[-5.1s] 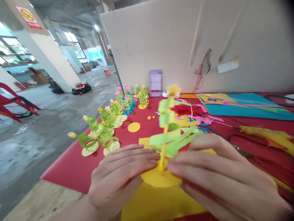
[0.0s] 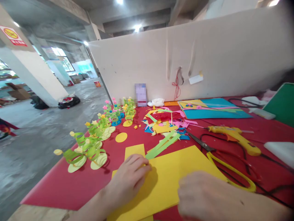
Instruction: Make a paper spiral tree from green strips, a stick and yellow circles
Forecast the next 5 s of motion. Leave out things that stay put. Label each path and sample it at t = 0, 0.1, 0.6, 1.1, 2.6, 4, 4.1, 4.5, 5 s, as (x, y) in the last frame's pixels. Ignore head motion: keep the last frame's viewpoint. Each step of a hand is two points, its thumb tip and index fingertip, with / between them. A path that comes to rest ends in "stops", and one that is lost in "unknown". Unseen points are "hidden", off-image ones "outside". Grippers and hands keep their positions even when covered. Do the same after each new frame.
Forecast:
wide yellow paper sheet: (163, 179) (162, 181) (168, 182) (174, 151) (176, 168) (200, 171) (200, 171) (209, 183) (203, 214)
left hand: (144, 171)/(152, 172) (142, 164)/(149, 163) (139, 178)/(138, 163) (117, 139)/(115, 132) (161, 132)/(159, 140) (172, 148)/(173, 142) (173, 148)/(174, 142) (176, 185)/outside (156, 185)/(155, 184)
right hand: (187, 220)/outside (180, 187)/(176, 183) (181, 164)/(180, 156) (197, 135)/(193, 137) (185, 165)/(174, 159) (196, 133)/(195, 137) (196, 132)/(194, 137) (199, 140)/(199, 144) (159, 180)/(157, 188)

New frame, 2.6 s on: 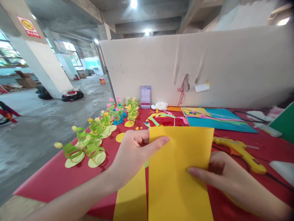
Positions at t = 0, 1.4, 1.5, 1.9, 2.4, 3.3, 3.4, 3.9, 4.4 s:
wide yellow paper sheet: (180, 178) (202, 184) (202, 184) (211, 198) outside (180, 201) (182, 205) (186, 207) (201, 210)
left hand: (167, 137)/(164, 146) (176, 155)/(176, 149) (176, 155)/(177, 150) (178, 196)/outside (155, 193)/(154, 192) (144, 176)/(140, 180) (146, 177)/(142, 181) (145, 173)/(148, 178) (137, 168)/(140, 173)
right hand: (188, 175)/(177, 167) (202, 143)/(200, 147) (202, 142)/(199, 147) (205, 151)/(205, 155) (159, 188)/(156, 196) unknown

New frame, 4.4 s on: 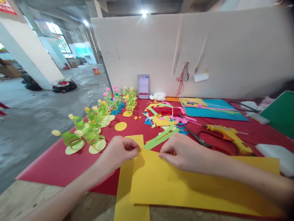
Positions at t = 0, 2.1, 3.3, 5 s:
wide yellow paper sheet: (195, 183) (161, 137) (172, 161) (154, 155)
left hand: (138, 152)/(140, 157) (123, 130)/(121, 129) unknown
right hand: (165, 156)/(173, 169) (203, 109)/(197, 114) (199, 119)/(197, 121) (178, 132)/(188, 144)

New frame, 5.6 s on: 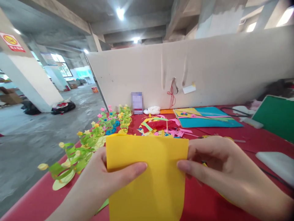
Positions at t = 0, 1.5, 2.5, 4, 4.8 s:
wide yellow paper sheet: (147, 184) (177, 170) (174, 176) (170, 173) (167, 175)
left hand: (149, 163)/(140, 152) (128, 145)/(105, 168) (157, 145)/(141, 163) (137, 133)/(134, 150) (134, 131)/(131, 151)
right hand: (173, 162)/(185, 175) (184, 120)/(188, 128) (181, 132)/(187, 139) (181, 133)/(190, 138) (180, 140)/(188, 143)

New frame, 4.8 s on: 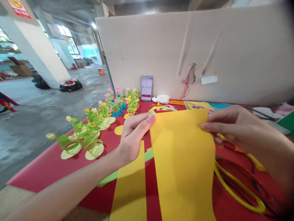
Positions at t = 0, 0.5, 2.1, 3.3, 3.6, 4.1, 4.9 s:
wide yellow paper sheet: (185, 167) (183, 164) (186, 158) (180, 154) (184, 153) (180, 155) (171, 162)
left hand: (150, 113)/(143, 135) (146, 105)/(150, 122) (164, 120)/(162, 134) (166, 120)/(164, 134) (167, 122)/(166, 134) (165, 131)/(163, 143) (156, 149)/(153, 166)
right hand: (202, 132)/(211, 136) (201, 126)/(210, 131) (206, 112)/(209, 117) (210, 108)/(209, 111) (209, 108)/(208, 107) (204, 109)/(204, 111) (190, 118)/(192, 121)

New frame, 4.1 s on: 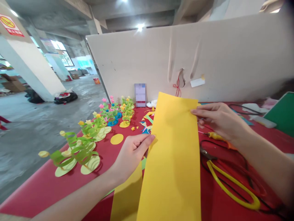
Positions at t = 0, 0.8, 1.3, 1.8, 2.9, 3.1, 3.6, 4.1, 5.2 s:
wide yellow paper sheet: (173, 160) (166, 167) (175, 151) (162, 170) (159, 180) (160, 185) outside (166, 212) (156, 203)
left hand: (156, 137)/(156, 149) (149, 157)/(148, 174) (141, 160)/(144, 169) (152, 186)/(155, 170) (199, 191)/(201, 162) (198, 198)/(201, 167) outside outside outside/(206, 211)
right hand: (191, 113)/(191, 114) (180, 122)/(182, 125) (195, 110)/(196, 111) (188, 117)/(188, 119) (217, 174)/(214, 180) (221, 188)/(221, 198) outside outside outside

